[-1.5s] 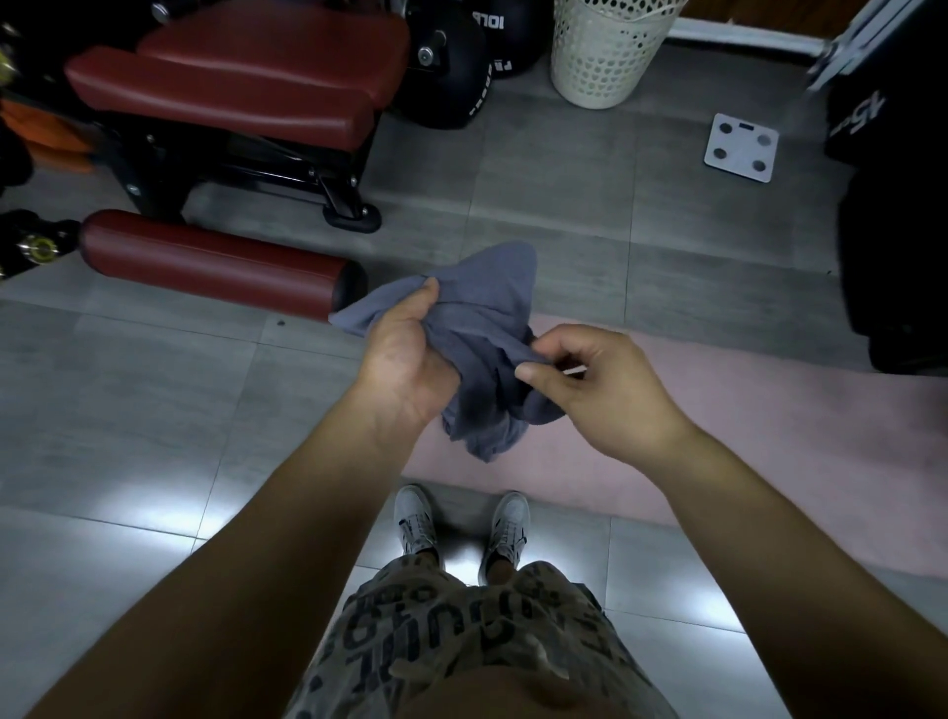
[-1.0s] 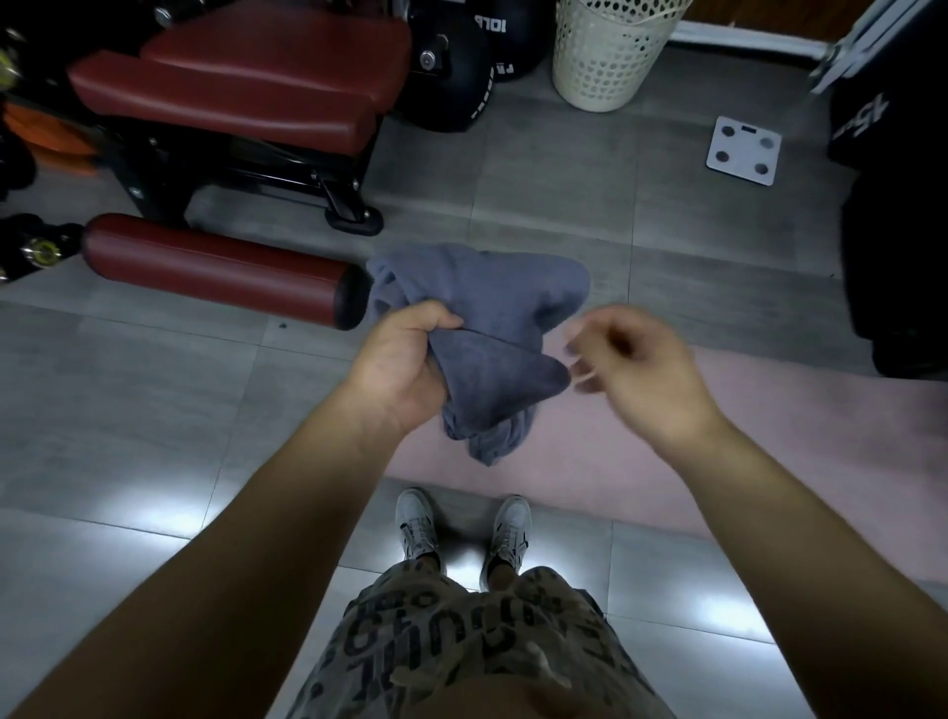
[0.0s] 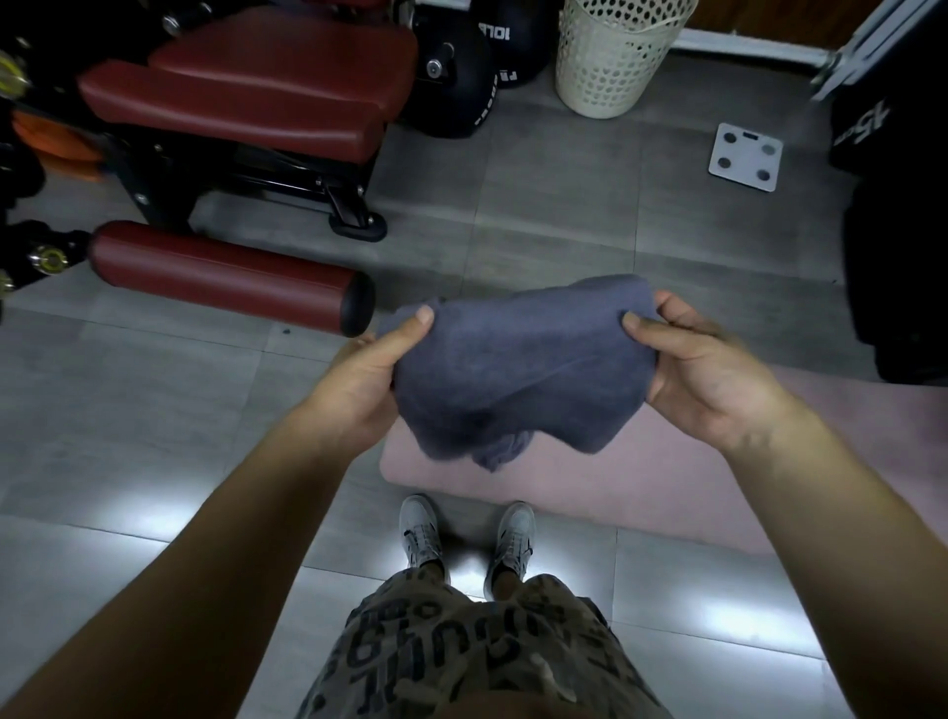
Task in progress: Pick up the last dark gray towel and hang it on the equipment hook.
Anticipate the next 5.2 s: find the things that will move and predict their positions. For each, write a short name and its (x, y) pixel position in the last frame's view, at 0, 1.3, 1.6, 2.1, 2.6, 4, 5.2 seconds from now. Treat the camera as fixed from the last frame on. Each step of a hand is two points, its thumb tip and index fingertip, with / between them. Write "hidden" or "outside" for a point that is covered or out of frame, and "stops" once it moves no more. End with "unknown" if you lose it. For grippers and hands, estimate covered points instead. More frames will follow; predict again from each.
dark gray towel: (521, 363) (536, 392) (549, 379) (641, 409) (872, 363) outside outside
left hand: (430, 317)/(448, 319) (447, 359)/(459, 341) (447, 347)/(455, 331) (581, 367)/(603, 349) (856, 327)/(863, 328) outside outside
right hand: (621, 322)/(616, 299) (604, 381)/(597, 377) (613, 385)/(609, 368) (734, 393)/(748, 385) outside outside outside

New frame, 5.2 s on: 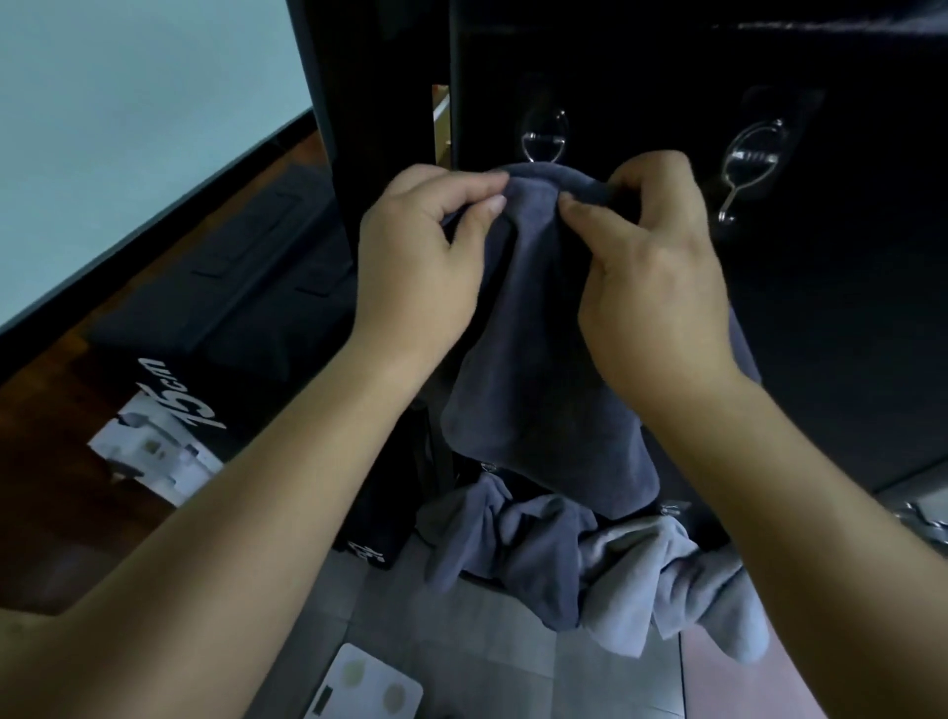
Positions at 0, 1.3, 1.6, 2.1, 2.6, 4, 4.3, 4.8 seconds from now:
dark gray towel: (541, 356) (491, 344) (491, 344) hidden hidden hidden hidden hidden
left hand: (487, 198)/(499, 176) (654, 429)/(671, 398) (740, 599)/(734, 558) outside outside unknown
right hand: (585, 227)/(579, 215) (656, 490)/(651, 453) outside/(825, 701) outside unknown

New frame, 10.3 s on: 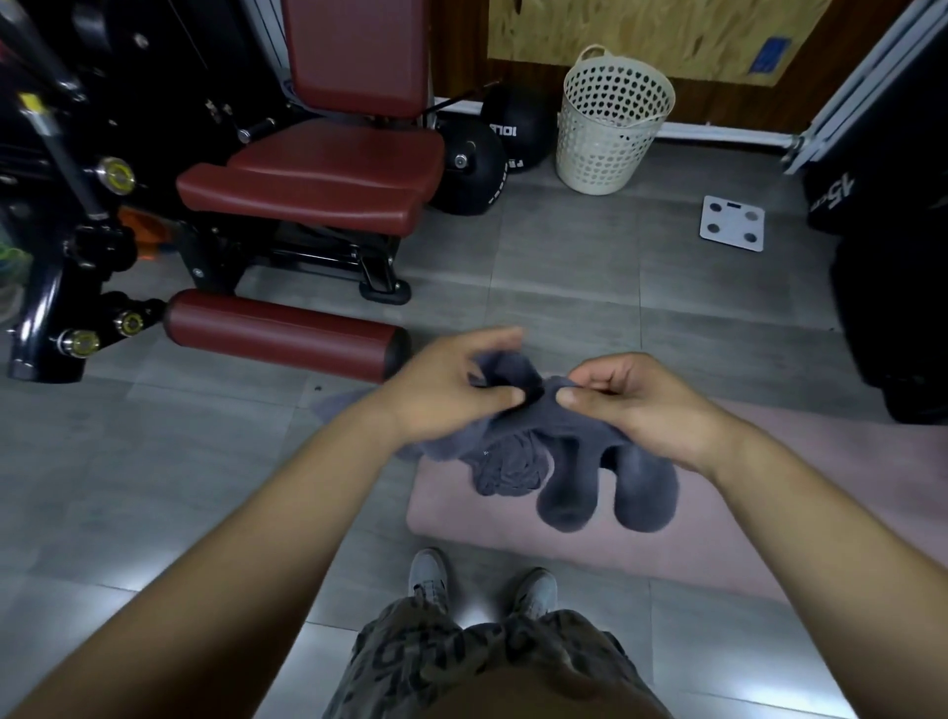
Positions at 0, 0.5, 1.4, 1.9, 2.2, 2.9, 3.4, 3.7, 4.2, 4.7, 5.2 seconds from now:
dark gray towel with white tag: (555, 433) (532, 448) (532, 436) (497, 443) (519, 439) (550, 436) (540, 430) (509, 405) (472, 395) (475, 390) (486, 388)
left hand: (514, 398)/(519, 337) (464, 343)/(457, 349) (483, 330)/(475, 345) (512, 369)/(505, 358) (505, 370)/(512, 363) (528, 380)/(557, 364) (525, 378)/(544, 360) (477, 300)/(498, 294) (369, 242)/(395, 232) (317, 290)/(340, 283) (306, 280)/(324, 269)
right hand: (557, 394)/(555, 407) (593, 405)/(629, 428) (615, 394)/(619, 405) (550, 401)/(539, 396) (557, 388)/(547, 393) (539, 363)/(548, 359) (546, 352)/(568, 382) (544, 415)/(556, 423) (561, 457)/(597, 468) (636, 424)/(631, 417) (656, 400)/(666, 398)

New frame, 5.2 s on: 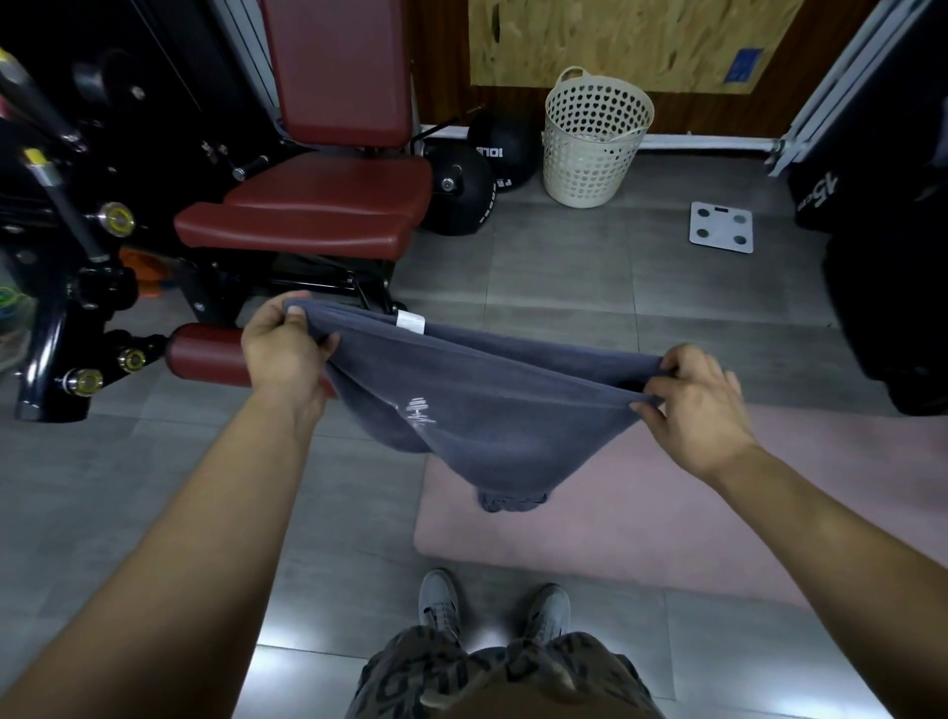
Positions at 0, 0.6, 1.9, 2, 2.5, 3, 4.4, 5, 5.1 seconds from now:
dark gray towel with white tag: (474, 403) (471, 394) (486, 414) (485, 418) (507, 453) (507, 417) (480, 400) stops
left hand: (294, 308)/(310, 297) (294, 300)/(311, 291) (300, 373)/(307, 378) (313, 374)/(318, 380) (500, 408)/(519, 394) (479, 381)/(502, 367) (427, 322)/(446, 313) (413, 330)/(429, 318) (411, 328)/(427, 317)
right hand: (643, 406)/(653, 402) (629, 393)/(643, 404) (646, 377)/(642, 375) (649, 370)/(642, 363) (521, 400)/(513, 406) (585, 384)/(564, 360) (568, 430)/(569, 429) (572, 417)/(567, 403) (573, 411)/(574, 399)

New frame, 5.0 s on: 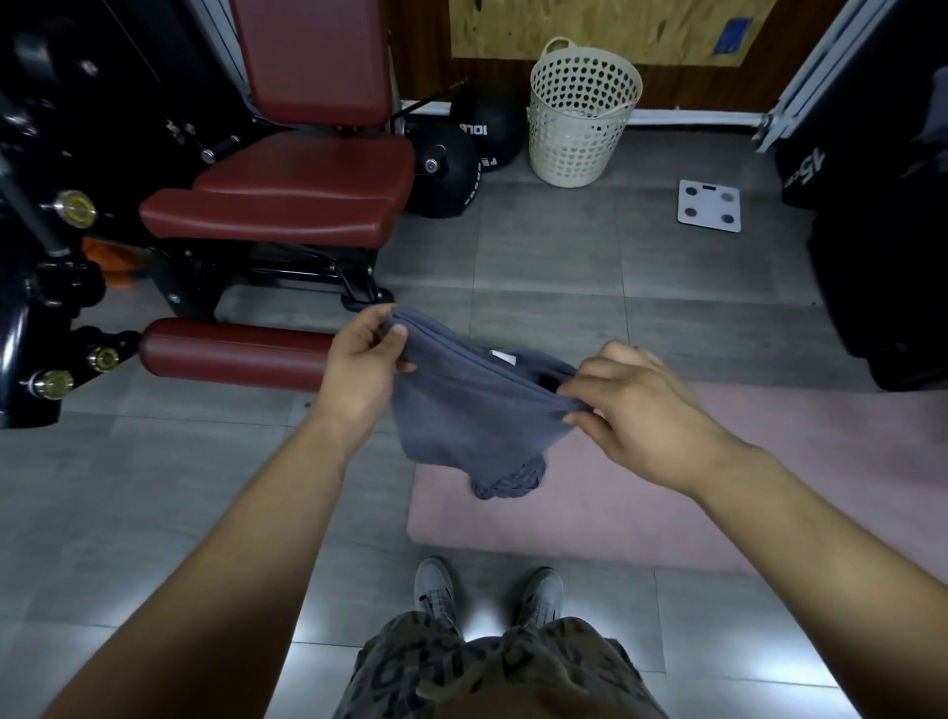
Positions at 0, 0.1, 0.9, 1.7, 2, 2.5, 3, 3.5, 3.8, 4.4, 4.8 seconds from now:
dark gray towel with white tag: (474, 400) (474, 401) (478, 400) (515, 429) (527, 405) (510, 421) (476, 424) (525, 459) (532, 494) (501, 432) (505, 448)
left hand: (400, 329)/(416, 316) (397, 327)/(414, 315) (378, 322)/(398, 315) (428, 410)/(427, 404) (454, 388)/(457, 354) (380, 306)/(442, 327) (427, 401)/(448, 391) (518, 377)/(527, 391) (498, 399)/(506, 402) (418, 379)/(435, 382) (503, 360)/(503, 380)
right hand: (568, 418)/(563, 404) (569, 411)/(570, 398) (578, 386)/(581, 393) (584, 375)/(576, 378) (642, 297)/(597, 320) (591, 391)/(567, 383) (566, 410)/(541, 403) (537, 415)/(511, 396) (530, 453)/(525, 393) (609, 391)/(593, 388) (511, 409)/(524, 407)

